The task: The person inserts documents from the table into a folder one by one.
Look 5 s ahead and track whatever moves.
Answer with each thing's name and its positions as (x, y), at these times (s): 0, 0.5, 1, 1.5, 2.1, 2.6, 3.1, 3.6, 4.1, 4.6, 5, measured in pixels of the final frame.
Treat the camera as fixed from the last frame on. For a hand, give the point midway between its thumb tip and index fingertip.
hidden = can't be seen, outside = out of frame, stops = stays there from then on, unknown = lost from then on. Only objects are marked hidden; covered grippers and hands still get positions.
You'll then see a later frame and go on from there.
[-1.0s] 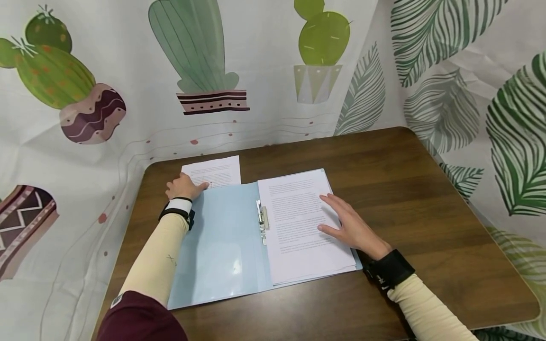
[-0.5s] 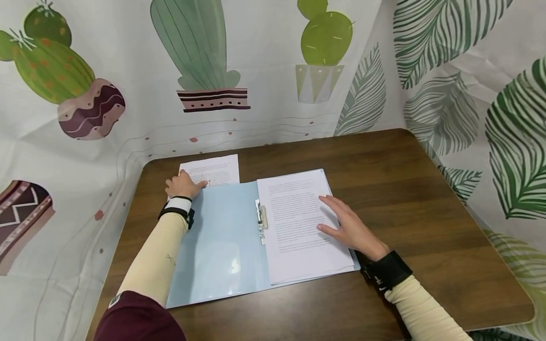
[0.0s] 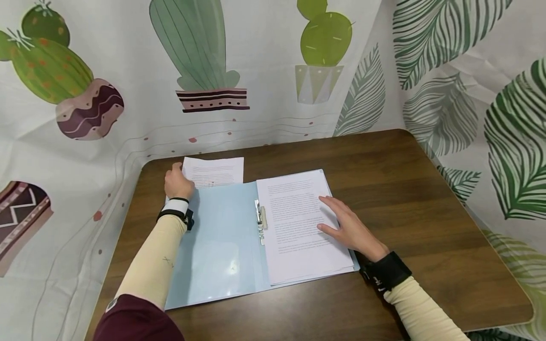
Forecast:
printed sheet with red marks: (215, 174) (216, 174) (216, 168) (219, 158) (235, 136) (268, 144) (291, 170) (296, 182) (304, 177) (306, 196) (306, 204)
left hand: (180, 173) (181, 171) (181, 157) (184, 139) (193, 123) (219, 134) (242, 152) (247, 158) (240, 158) (236, 194) (235, 211)

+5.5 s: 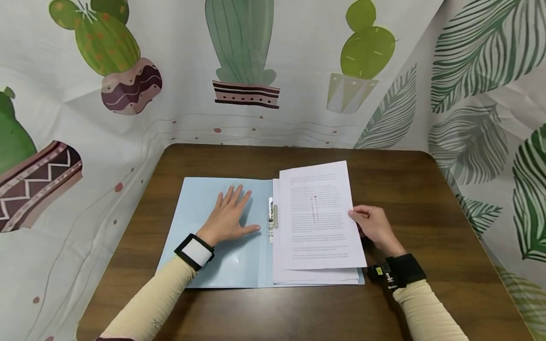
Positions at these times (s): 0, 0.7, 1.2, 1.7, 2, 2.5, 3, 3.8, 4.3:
printed sheet with red marks: (318, 214) (315, 223) (312, 227) stops
right hand: (345, 212) (340, 217) (338, 220) (338, 221) (340, 220) (331, 209) (316, 225) (315, 230) (315, 230)

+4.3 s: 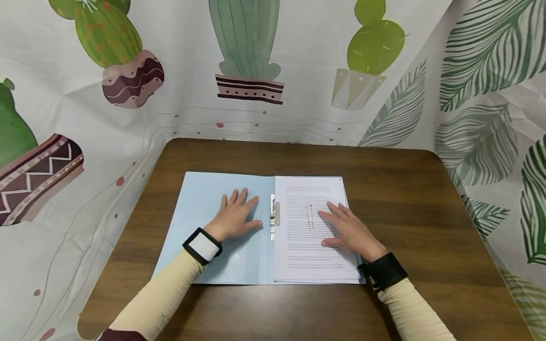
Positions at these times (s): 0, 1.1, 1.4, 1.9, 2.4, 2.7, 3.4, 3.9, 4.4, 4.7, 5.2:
left hand: (256, 209) (270, 196) (270, 196) (269, 203) (268, 223) (267, 225) (267, 218) unknown

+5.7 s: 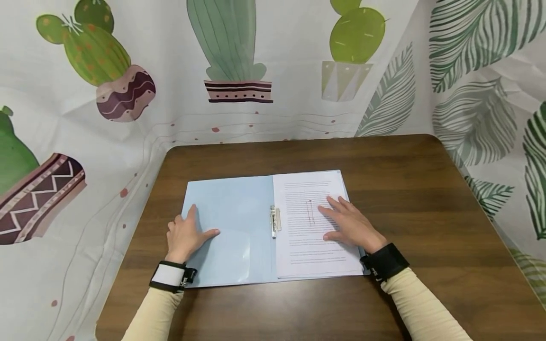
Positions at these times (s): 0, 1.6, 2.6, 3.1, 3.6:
light blue folder: (269, 226) (309, 221) (311, 228) (310, 220) (310, 220)
left hand: (200, 218) (307, 194) (307, 208) (308, 203) unknown
right hand: (318, 222) (333, 210) (330, 170) (322, 171) unknown

